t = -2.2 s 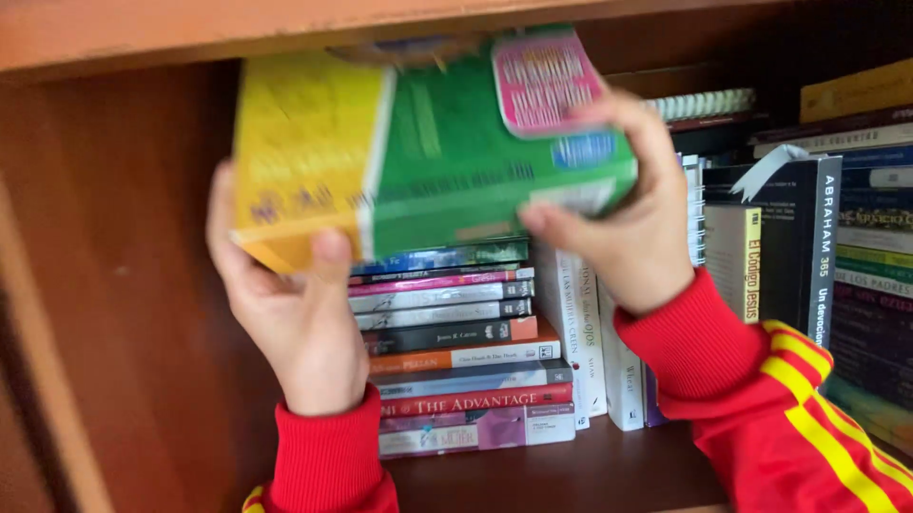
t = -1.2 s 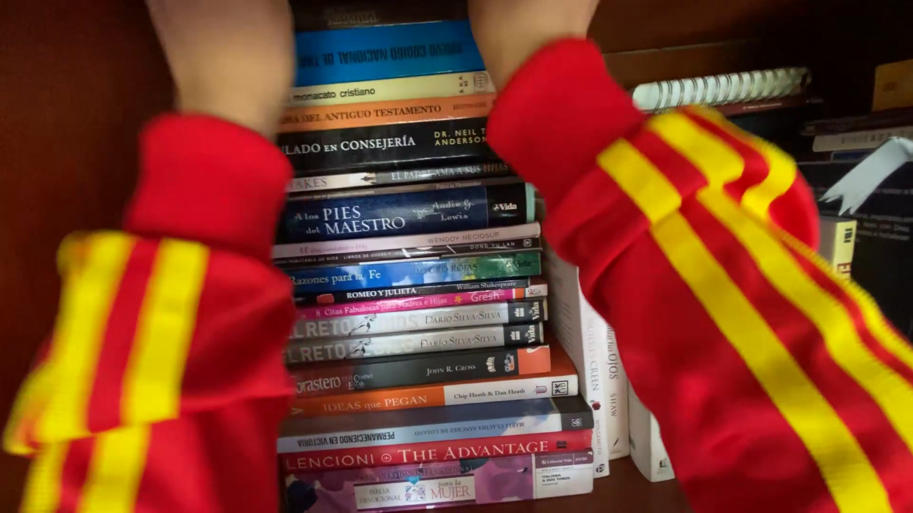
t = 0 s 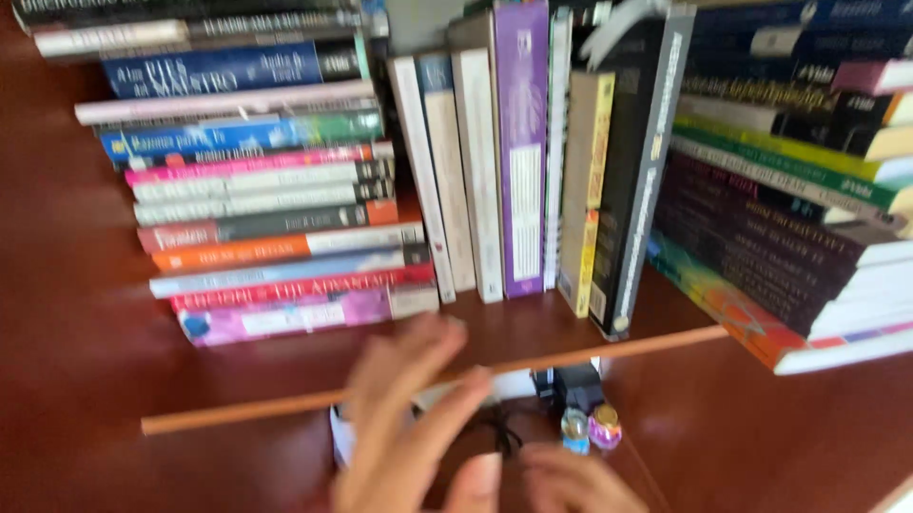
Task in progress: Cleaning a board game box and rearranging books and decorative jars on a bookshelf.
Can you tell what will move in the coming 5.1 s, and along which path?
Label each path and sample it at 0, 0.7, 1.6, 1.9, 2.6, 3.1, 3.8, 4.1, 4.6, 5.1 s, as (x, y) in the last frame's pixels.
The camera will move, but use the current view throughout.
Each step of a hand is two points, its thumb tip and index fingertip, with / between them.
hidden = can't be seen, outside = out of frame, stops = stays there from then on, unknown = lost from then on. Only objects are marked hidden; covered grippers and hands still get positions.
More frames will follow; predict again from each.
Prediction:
small dark blue New Testament: hidden (634, 239) (825, 375) (721, 494) outside outside outside stops
black Abraham 365 book with yellow paperback: (625, 178) (625, 178) (625, 178) (625, 178) (625, 178) (625, 178) (625, 178) (625, 178) (625, 178) (592, 140)
left hand: (488, 432)/(469, 370) (605, 311)/(537, 230) (584, 379)/(588, 351) outside/(641, 497) outside outside outside outside (552, 379)/(555, 351) (579, 285)/(549, 230)
right hand: (562, 508)/(560, 496) (644, 270)/(634, 239) (717, 424)/(719, 393) outside outside outside outside outside (598, 309)/(638, 271) (549, 230)/(607, 191)

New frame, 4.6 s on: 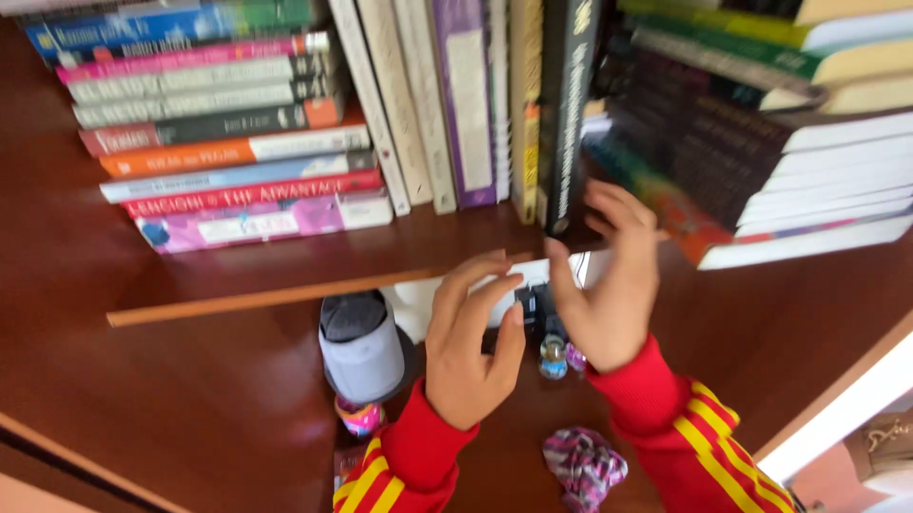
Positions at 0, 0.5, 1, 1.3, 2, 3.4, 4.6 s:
black Abraham 365 book with yellow paperback: (556, 107) (559, 56) (597, 89) (663, 114) (653, 428) (444, 474) (369, 497)
left hand: (510, 306)/(512, 278) (539, 213)/(510, 157) (554, 213)/(511, 141) (556, 195)/(511, 130) outside/(559, 475) outside outside
right hand: (560, 239)/(598, 195) (513, 162)/(574, 117) (558, 181)/(612, 169) (598, 228)/(660, 194) outside/(671, 469) outside/(485, 495) outside/(401, 502)

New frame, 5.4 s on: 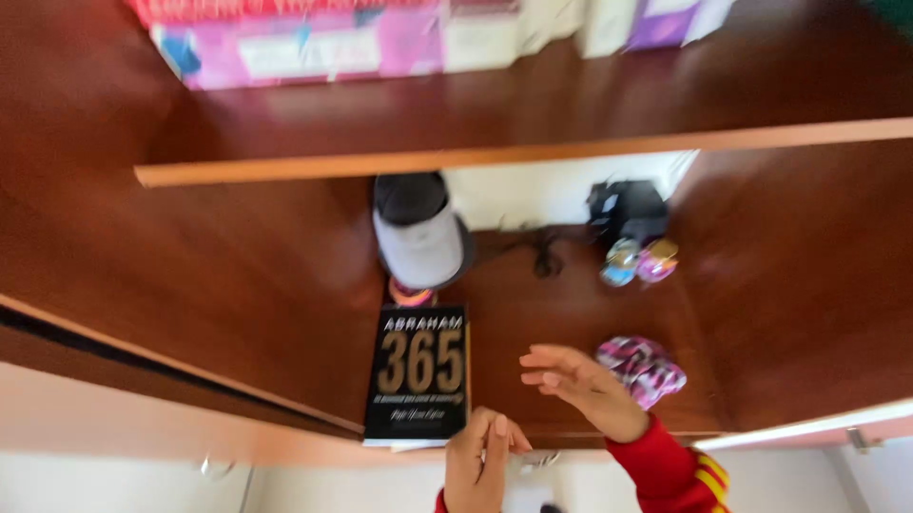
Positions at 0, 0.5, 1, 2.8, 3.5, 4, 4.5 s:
bunch of white, purple and spiral-bound books: (656, 21) (656, 21) outside (655, 471) (544, 435) (505, 394) (507, 395)
left hand: (500, 420)/(512, 435) (686, 51)/outside outside outside/(546, 419) (514, 504)/(489, 475) outside/(462, 509) (518, 461)/(526, 440)
right hand: (549, 378)/(533, 352) (759, 53)/outside outside unknown

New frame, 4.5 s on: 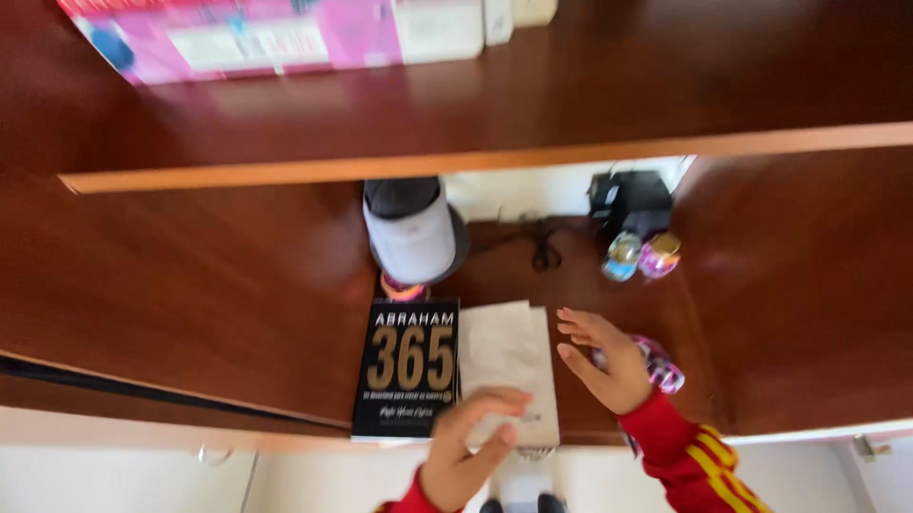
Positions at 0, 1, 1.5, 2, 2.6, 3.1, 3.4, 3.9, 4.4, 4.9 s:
black Abraham 365 book with yellow paperback: (408, 368) (408, 368) (408, 368) (408, 368) (408, 368) (394, 365) (387, 369) (428, 375) (508, 350) (476, 352)
pair of white paperbacks: (518, 17) outside outside (674, 387) (506, 371) (505, 368) (450, 337) stops
left hand: (511, 432)/(520, 412) outside outside (576, 453)/(557, 386) (470, 457)/(448, 442) (416, 410)/(422, 421) (412, 403)/(416, 406) (473, 447)/(470, 439) (523, 467)/(521, 459) (449, 417)/(449, 423)
right hand: (565, 352)/(575, 313) outside outside (688, 496)/(696, 450) (521, 381)/(526, 367) (529, 381)/(546, 360) (513, 382)/(515, 378) (504, 371)/(499, 358) (551, 355)/(555, 340) (427, 345)/(434, 320)

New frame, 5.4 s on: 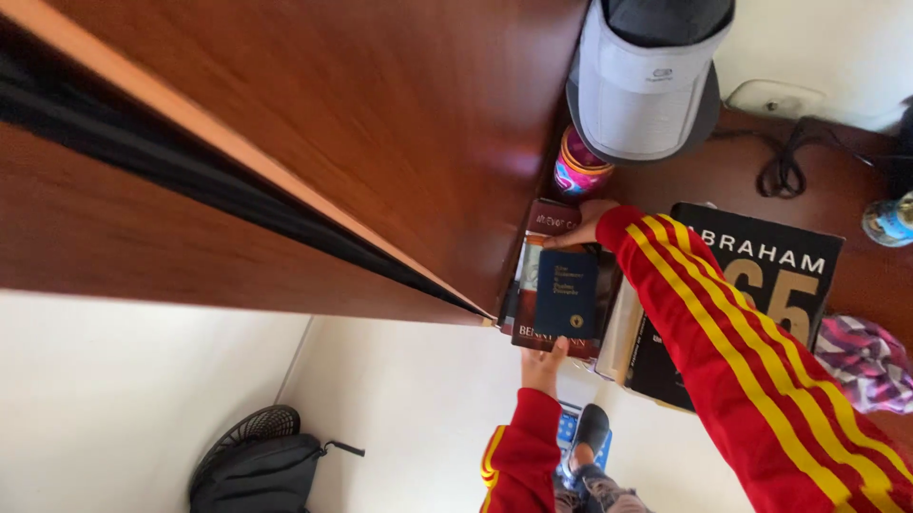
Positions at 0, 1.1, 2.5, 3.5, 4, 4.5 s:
small dark blue New Testament: (565, 294) (477, 461) (707, 304) (612, 265) (654, 267) (654, 267)
black Abraham 365 book with yellow paperback: (749, 304) (749, 304) (762, 243) (680, 220) (680, 232) (680, 232)
bunch of white, purple and spiral-bound books: (618, 335) (618, 335) (596, 264) (653, 318) (684, 283) (684, 283)
book stack with maroon Nuevos Comienzos cover: (559, 274) (504, 441) (713, 279) (628, 255) (704, 251) (704, 251)
left hand: (561, 340)/(539, 320) (449, 474)/(458, 427) (602, 365)/(614, 352) (574, 332)/(562, 311) (561, 359)/(512, 333) unknown
right hand: (549, 249)/(576, 231) (497, 358)/(520, 297) (739, 274)/(701, 270) (654, 259)/(622, 256) (773, 358)/(742, 324) outside/(907, 440)

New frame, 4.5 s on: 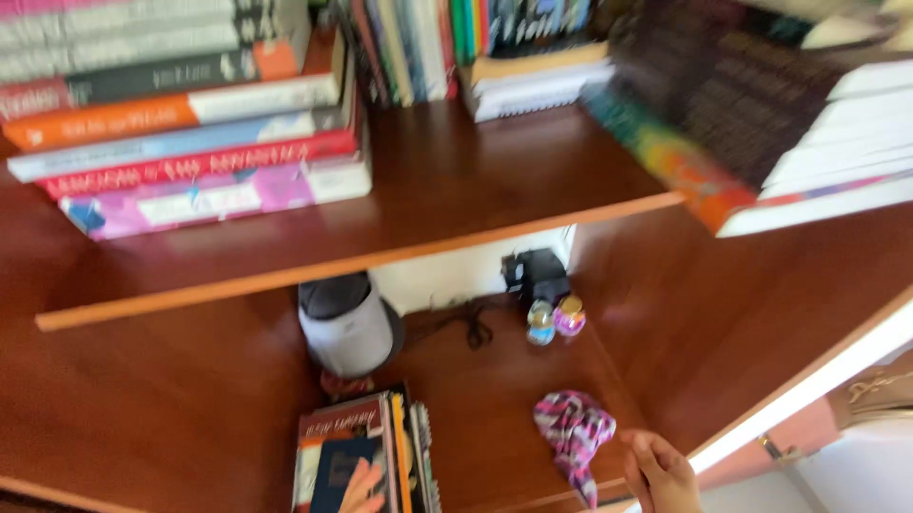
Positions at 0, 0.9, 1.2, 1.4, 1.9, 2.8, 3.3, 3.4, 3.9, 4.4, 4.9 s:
right hand: (638, 441)/(623, 439) (674, 396)/(672, 395) (704, 360)/(707, 345) (800, 289)/(772, 272) outside outside outside outside outside outside outside

